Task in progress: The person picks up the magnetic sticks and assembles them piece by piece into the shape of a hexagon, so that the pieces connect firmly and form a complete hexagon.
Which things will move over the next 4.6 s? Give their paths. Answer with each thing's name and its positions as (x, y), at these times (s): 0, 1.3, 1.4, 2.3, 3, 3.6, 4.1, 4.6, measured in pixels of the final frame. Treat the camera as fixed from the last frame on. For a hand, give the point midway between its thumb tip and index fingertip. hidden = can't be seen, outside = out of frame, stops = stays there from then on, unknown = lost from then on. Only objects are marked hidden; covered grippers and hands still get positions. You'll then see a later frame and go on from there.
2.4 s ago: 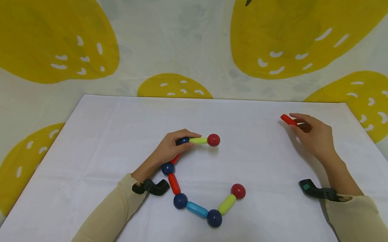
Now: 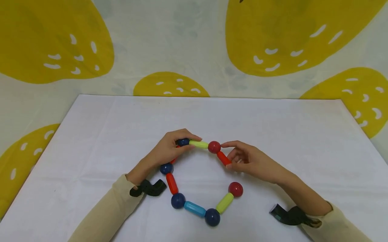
red magnetic stick: (224, 159) (228, 150) (228, 147) (211, 133) (211, 131) (206, 131) stops
colorful magnetic stick-and-ball assembly: (172, 184) (182, 179) (185, 179) (208, 183) (211, 180) stops
left hand: (201, 145) (197, 139) (196, 140) (195, 145) (194, 145) (191, 142) (191, 146) (189, 147)
right hand: (229, 159) (233, 150) (234, 146) (218, 128) (237, 140) (233, 144) stops

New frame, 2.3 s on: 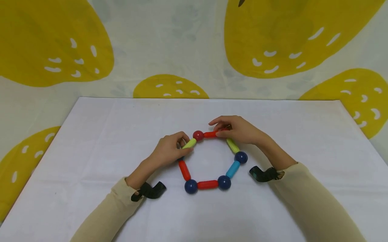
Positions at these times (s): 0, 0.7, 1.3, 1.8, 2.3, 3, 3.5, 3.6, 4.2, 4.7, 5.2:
left hand: (194, 147) (194, 147) (191, 144) (191, 148) (189, 148) (191, 147) (193, 163) (193, 172) (196, 176) (198, 179) (204, 192)
right hand: (217, 130) (237, 142) (232, 146) (231, 147) (233, 147) (235, 144) (227, 169) (226, 177) (230, 187) stops

